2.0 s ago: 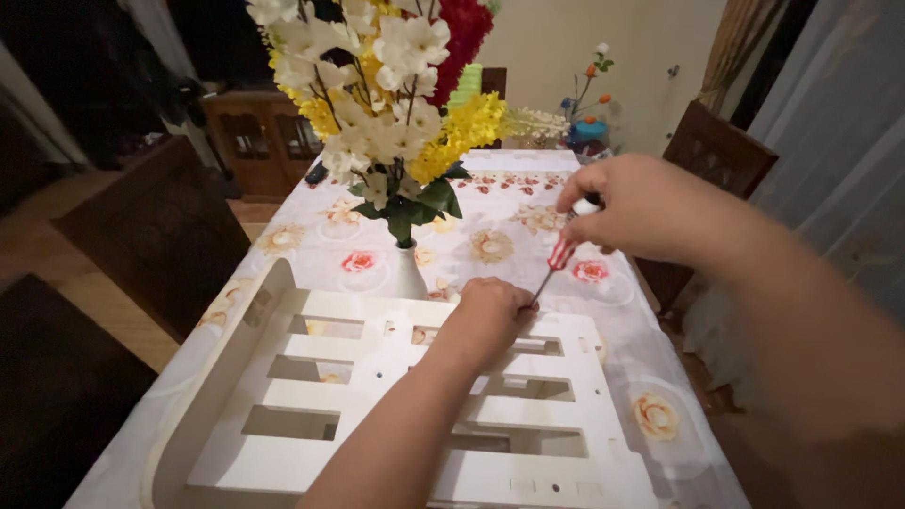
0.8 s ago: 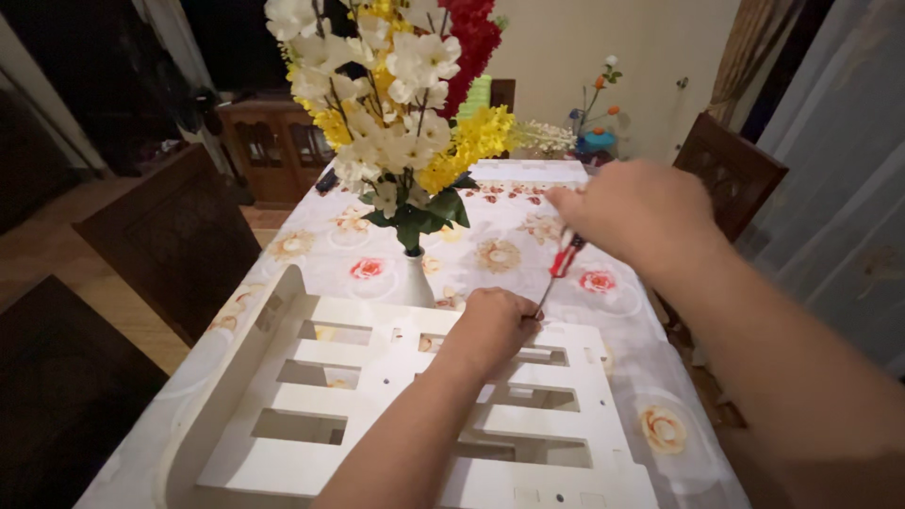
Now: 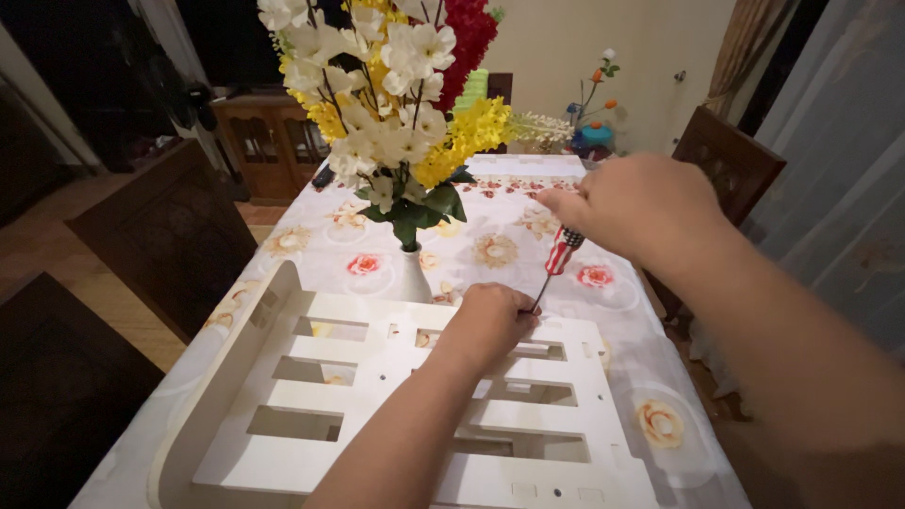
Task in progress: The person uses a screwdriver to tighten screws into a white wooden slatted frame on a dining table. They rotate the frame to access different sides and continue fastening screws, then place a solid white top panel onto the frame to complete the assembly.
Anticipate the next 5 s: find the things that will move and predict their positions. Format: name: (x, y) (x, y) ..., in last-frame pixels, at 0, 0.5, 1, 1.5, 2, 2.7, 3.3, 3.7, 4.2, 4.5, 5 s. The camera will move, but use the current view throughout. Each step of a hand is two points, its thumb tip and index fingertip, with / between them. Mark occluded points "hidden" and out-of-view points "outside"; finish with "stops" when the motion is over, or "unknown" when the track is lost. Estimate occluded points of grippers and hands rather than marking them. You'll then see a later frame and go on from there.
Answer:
right hand: (544, 201)/(604, 215) (564, 228)/(584, 211) (563, 241)/(560, 187) (556, 191)/(623, 230) (578, 225)/(561, 201) (580, 239)/(558, 193) (565, 211)/(615, 228) (561, 230)/(592, 204) (567, 266)/(560, 199) (566, 217)/(607, 220) (590, 248)/(570, 206)

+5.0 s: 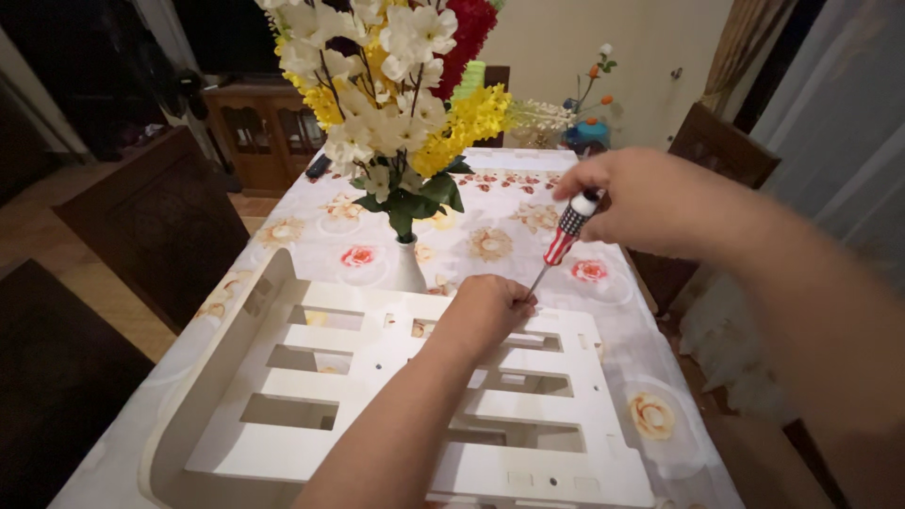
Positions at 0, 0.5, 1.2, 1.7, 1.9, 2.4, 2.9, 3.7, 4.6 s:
screwdriver with stars-and-stripes handle: (559, 247) (592, 268) outside outside outside outside outside outside outside
white slatted wooden rack with solid top: (392, 396) (392, 396) (392, 396) (392, 396) (392, 396) (392, 396) (392, 396) (455, 412) (554, 383)
left hand: (533, 312)/(533, 303) (528, 312)/(528, 302) outside/(302, 506) outside outside outside outside (299, 493)/(325, 491) (337, 418)/(381, 404)
right hand: (588, 241)/(568, 199) (614, 228)/(650, 274) outside outside outside outside outside/(209, 466) (244, 391)/(274, 296) (712, 269)/(687, 205)

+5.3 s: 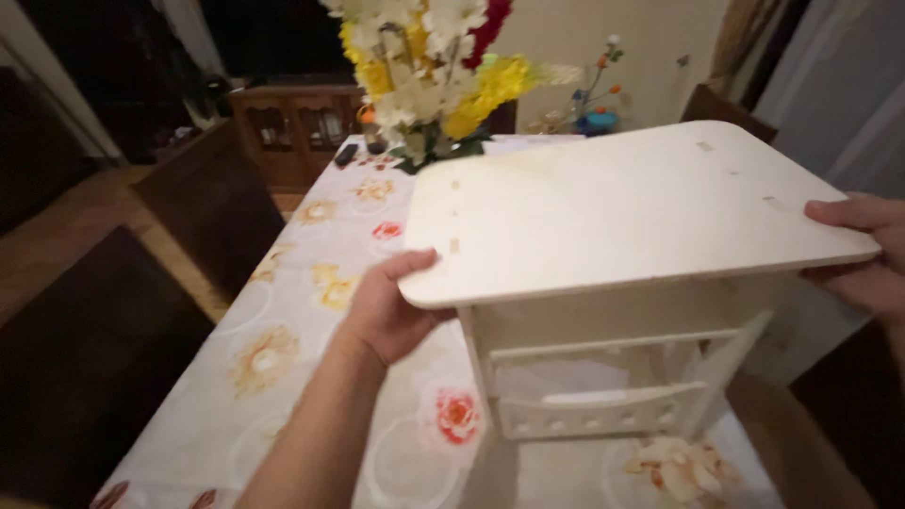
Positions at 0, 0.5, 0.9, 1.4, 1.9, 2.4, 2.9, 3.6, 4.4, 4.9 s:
white slatted wooden rack with solid top: (615, 283) (460, 291) (465, 298) (449, 305) stops
left hand: (428, 252)/(460, 243) (286, 243)/(331, 232) (307, 255)/(348, 246) (285, 240)/(226, 214) (250, 208)/(201, 171) (289, 221)/(280, 190) (289, 202)/(295, 188) (305, 207)/(309, 199) (316, 212)/(309, 205) (322, 214)/(306, 206)
right hand: (807, 199)/(771, 208) (628, 228)/(607, 216) (635, 244)/(618, 231) (692, 218)/(703, 206) (684, 179)/(696, 164) (626, 201)/(618, 192) (625, 196)/(609, 204) (631, 199)/(608, 217) (632, 208)/(611, 219) (627, 208)/(610, 219)

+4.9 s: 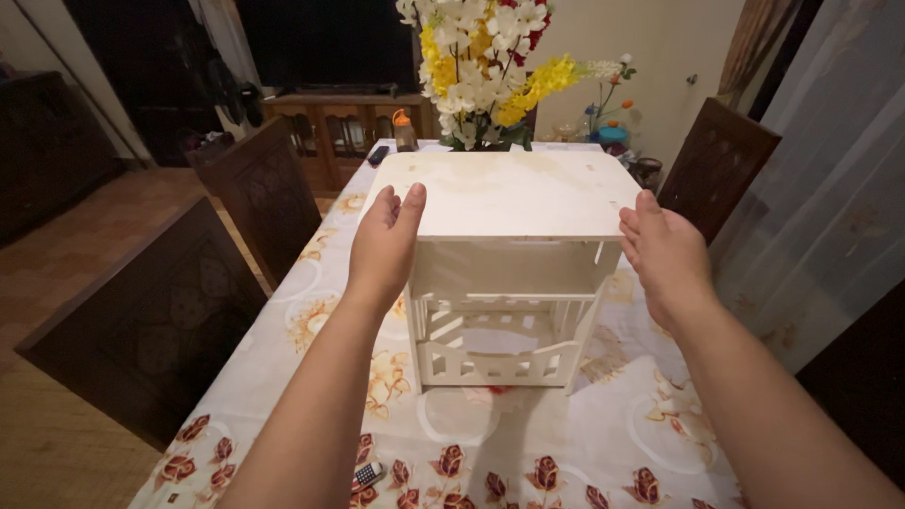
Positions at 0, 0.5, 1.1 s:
right hand: (648, 196)/(631, 209) (649, 200)/(633, 212) (719, 164)/(692, 187)

